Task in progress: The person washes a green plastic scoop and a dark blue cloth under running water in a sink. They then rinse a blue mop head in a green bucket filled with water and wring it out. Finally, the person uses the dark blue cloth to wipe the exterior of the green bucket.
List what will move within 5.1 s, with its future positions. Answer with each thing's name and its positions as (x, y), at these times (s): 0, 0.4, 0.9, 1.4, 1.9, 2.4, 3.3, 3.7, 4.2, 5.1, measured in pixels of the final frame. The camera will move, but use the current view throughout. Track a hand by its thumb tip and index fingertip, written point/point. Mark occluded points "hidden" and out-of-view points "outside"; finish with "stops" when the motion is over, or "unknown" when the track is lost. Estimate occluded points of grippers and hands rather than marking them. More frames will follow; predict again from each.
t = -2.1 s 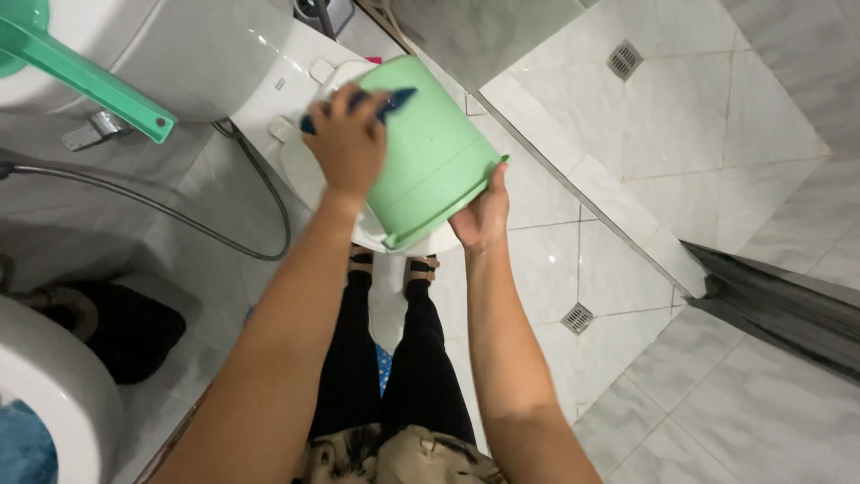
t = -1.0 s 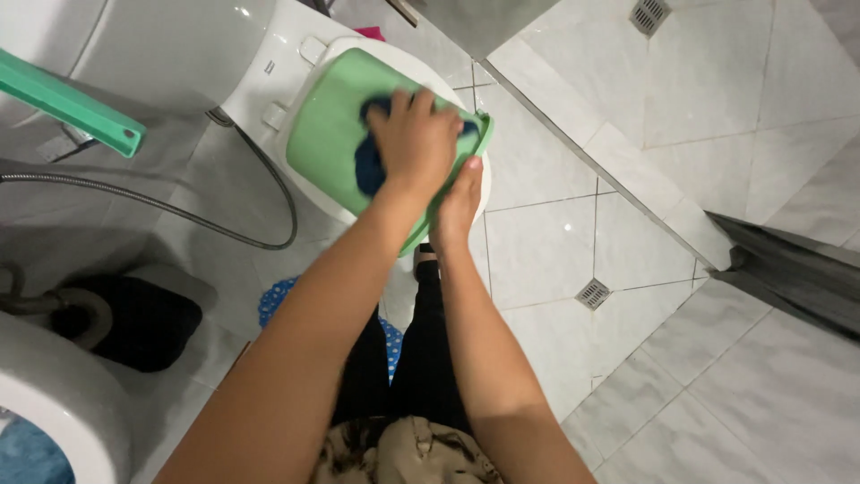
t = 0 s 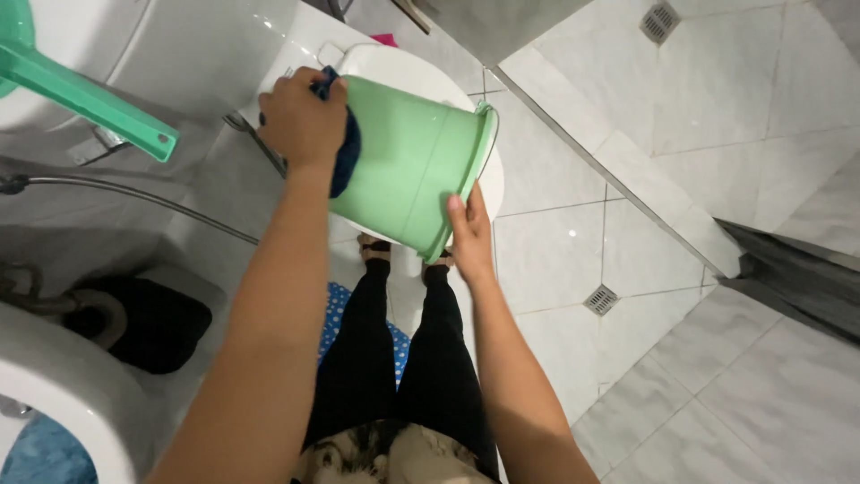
light green plastic bucket: (407, 167) (401, 175) (396, 179) (390, 184) (407, 194) stops
dark blue cloth: (336, 137) (324, 134) (319, 143) (311, 163) (325, 179) (328, 174) (329, 176) (327, 172) (322, 178) (327, 157)
left hand: (338, 82)/(324, 80) (336, 100)/(322, 92) (329, 115)/(316, 118) (327, 147)/(320, 148) (373, 198)/(362, 175) (371, 196)/(362, 173) (369, 194)/(358, 172) (370, 191)/(356, 169) (391, 163)/(378, 142) (372, 139)/(366, 149)
right hand: (451, 197)/(460, 166) (489, 181)/(501, 138) (486, 170)/(497, 180) (501, 161)/(494, 170) (512, 164)/(506, 172) (514, 162)/(506, 170) (506, 160)/(501, 167) (496, 162)/(498, 161) (493, 171)/(480, 172) (463, 186)/(459, 196)

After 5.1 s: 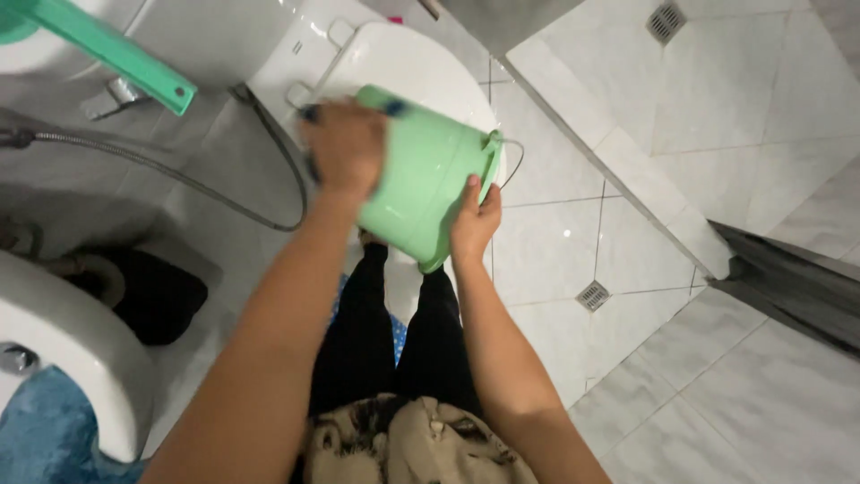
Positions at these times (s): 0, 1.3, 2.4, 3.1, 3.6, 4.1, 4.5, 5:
light green plastic bucket: (419, 177) (444, 131) (419, 68) (417, 120) (420, 159) (428, 131) (417, 94) (419, 89)
dark blue cloth: (336, 134) (369, 116) (407, 117) (306, 161) (391, 198) (406, 125) (432, 68) (389, 94)
left hand: (383, 118)/(377, 128) (423, 120)/(422, 117) (450, 114)/(446, 121) (308, 116)/(304, 113) (398, 164)/(395, 161) (444, 143)/(436, 111) (497, 85)/(495, 66) (387, 64)/(372, 53)
right hand: (475, 171)/(470, 182) (481, 175)/(486, 153) (423, 205)/(431, 172) (500, 219)/(507, 179) (486, 132)/(511, 110) (484, 124)/(498, 110) (492, 117)/(511, 106) (492, 111)/(513, 100)

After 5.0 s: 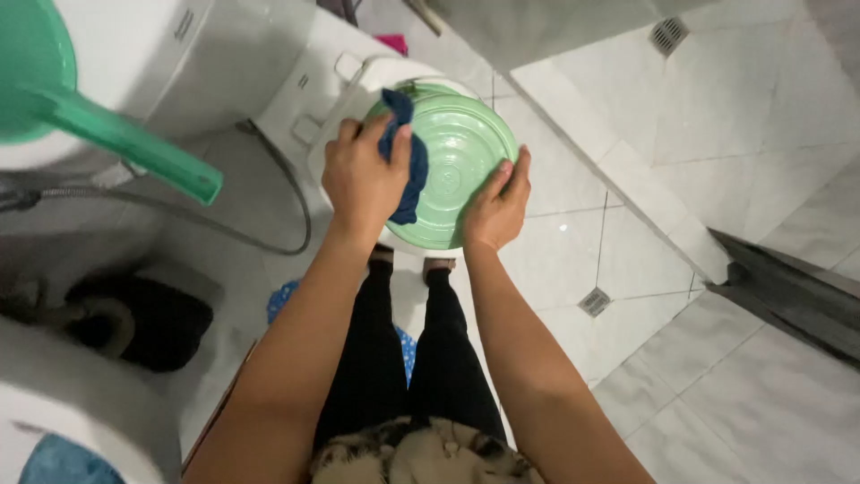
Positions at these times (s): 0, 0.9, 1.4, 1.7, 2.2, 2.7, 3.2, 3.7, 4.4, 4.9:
light green plastic bucket: (441, 165) (445, 165) (414, 211) (414, 211) (418, 186) (411, 178) (413, 172) (430, 172) (415, 165) (418, 175)
dark blue cloth: (406, 159) (406, 204) (472, 230) (483, 246) (469, 181) (453, 126) (440, 155) (476, 166) (441, 135) (473, 234)
left hand: (404, 132)/(389, 121) (440, 223)/(439, 212) (492, 245)/(498, 235) (483, 201)/(499, 186) (402, 165)/(405, 127) (397, 163)/(392, 123) (423, 165)/(397, 131) (408, 148)/(391, 107) (426, 157)/(372, 109) (426, 151)/(361, 108)
right hand: (505, 168)/(524, 153) (508, 175)/(519, 157) (483, 281)/(490, 222) (506, 263)/(501, 266) (428, 189)/(456, 159) (442, 173)/(470, 146) (419, 157)/(449, 117) (479, 184)/(509, 163) (407, 110)/(418, 67) (468, 225)/(488, 229)

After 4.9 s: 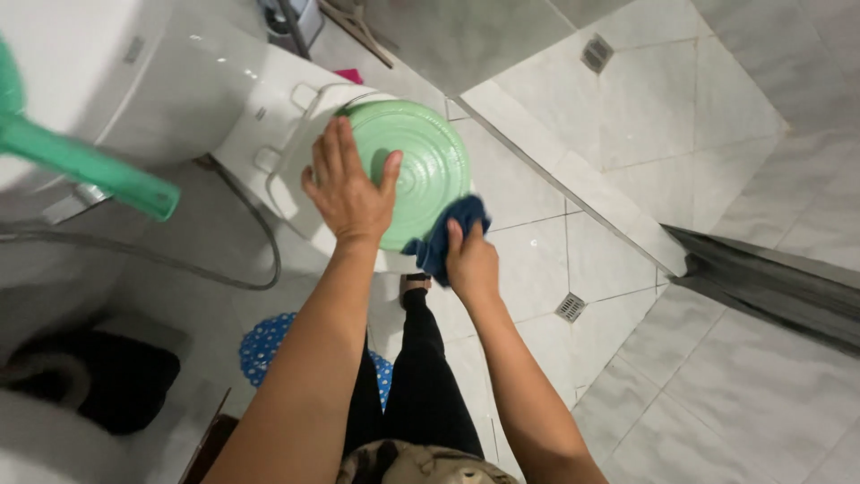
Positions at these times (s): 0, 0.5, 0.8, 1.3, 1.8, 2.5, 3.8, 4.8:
light green plastic bucket: (400, 173) (391, 171) (387, 170) (384, 169) (389, 160) (400, 172) (406, 171) (371, 215)
dark blue cloth: (451, 233) (364, 248) (368, 244) (360, 127) (341, 210) (385, 103) (331, 151) (240, 311)
left hand: (405, 153)/(344, 118) (366, 306)/(343, 240) (392, 277)/(371, 255) (432, 104)/(404, 90) (361, 200)/(343, 203) (393, 83)/(393, 87) (334, 130)/(340, 144) (280, 319)/(259, 308)
right hand: (446, 223)/(464, 228) (410, 194)/(390, 211) (413, 166)/(420, 139) (403, 174)/(405, 148) (410, 170)/(415, 133) (414, 171)/(427, 137) (425, 172)/(431, 142) (446, 236)/(457, 227)

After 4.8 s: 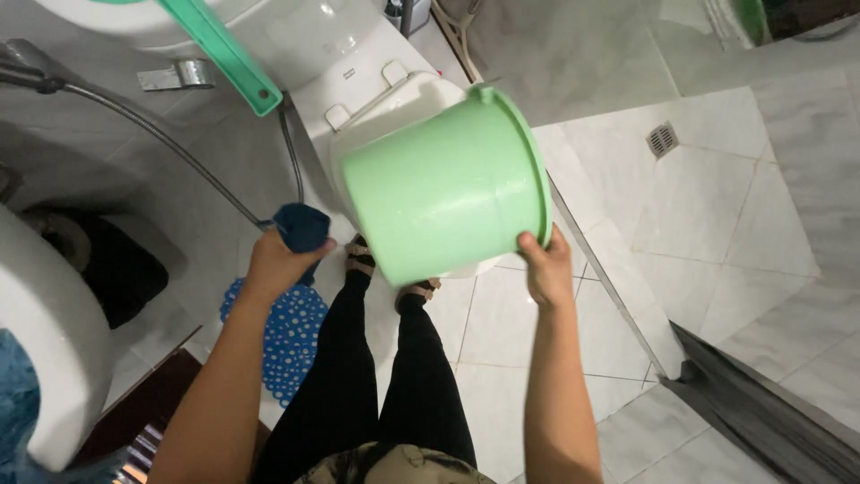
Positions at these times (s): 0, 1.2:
dark blue cloth: (301, 230) (460, 260)
left hand: (337, 250)/(315, 235) (423, 299)/(456, 248)
right hand: (514, 231)/(522, 228) (539, 197)/(564, 174)

